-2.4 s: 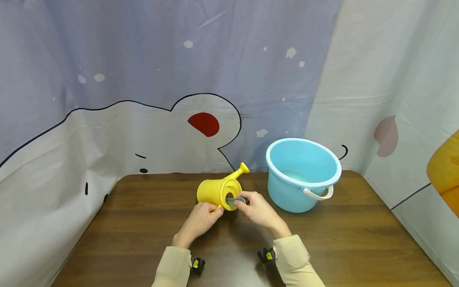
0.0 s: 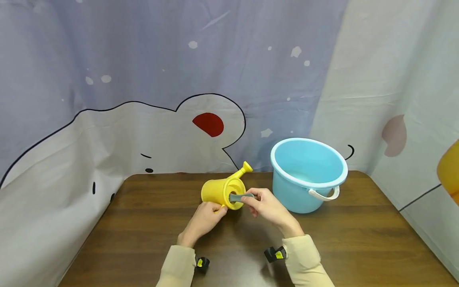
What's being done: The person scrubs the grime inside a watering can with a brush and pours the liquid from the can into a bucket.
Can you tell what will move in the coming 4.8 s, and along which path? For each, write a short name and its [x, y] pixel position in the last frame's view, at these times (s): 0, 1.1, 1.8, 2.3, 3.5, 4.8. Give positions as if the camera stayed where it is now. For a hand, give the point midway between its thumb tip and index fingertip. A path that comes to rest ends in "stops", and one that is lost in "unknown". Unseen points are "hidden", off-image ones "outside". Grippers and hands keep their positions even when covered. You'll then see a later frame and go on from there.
right hand: [241, 200] [238, 202] [239, 203] [245, 203] [251, 202] [244, 202]

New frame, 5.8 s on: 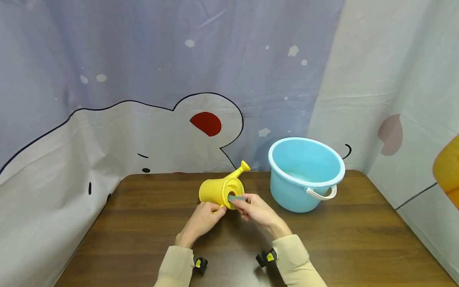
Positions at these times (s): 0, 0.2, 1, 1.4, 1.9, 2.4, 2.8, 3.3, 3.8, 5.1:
right hand: [235, 204] [235, 204] [245, 204] [243, 202] [236, 204] [241, 204] [243, 203] [236, 202] stops

